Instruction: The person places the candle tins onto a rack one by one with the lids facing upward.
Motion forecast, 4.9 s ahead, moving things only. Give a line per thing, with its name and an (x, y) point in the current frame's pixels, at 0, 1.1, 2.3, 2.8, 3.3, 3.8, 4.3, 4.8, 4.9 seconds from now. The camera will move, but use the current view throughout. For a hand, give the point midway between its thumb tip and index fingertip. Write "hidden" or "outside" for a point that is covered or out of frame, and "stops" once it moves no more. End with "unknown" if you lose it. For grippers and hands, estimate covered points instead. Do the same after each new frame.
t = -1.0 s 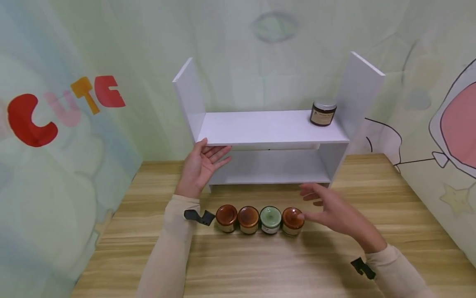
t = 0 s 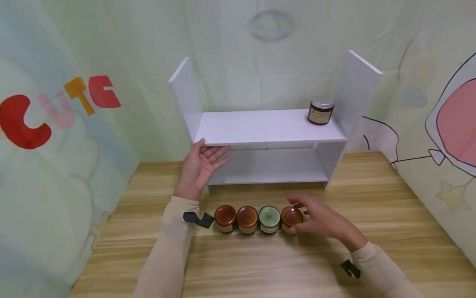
right hand: (279, 212) (276, 219) (280, 218) (281, 218) (284, 217) (285, 216) (288, 216) stops

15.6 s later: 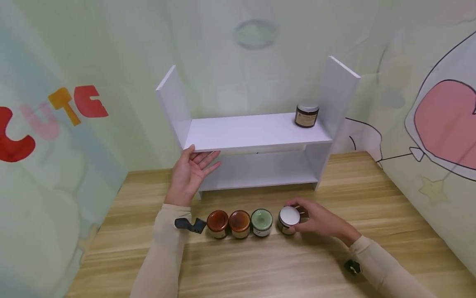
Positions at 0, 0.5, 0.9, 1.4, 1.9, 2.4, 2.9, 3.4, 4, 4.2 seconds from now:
amber candle jar with silver lid: (289, 219) (289, 219) (289, 220) (289, 220) (290, 220) (292, 215) (292, 206) (291, 191) (290, 164) (287, 156)
right hand: (278, 217) (278, 217) (278, 217) (279, 218) (279, 218) (282, 212) (282, 202) (283, 187) (280, 159) (277, 150)

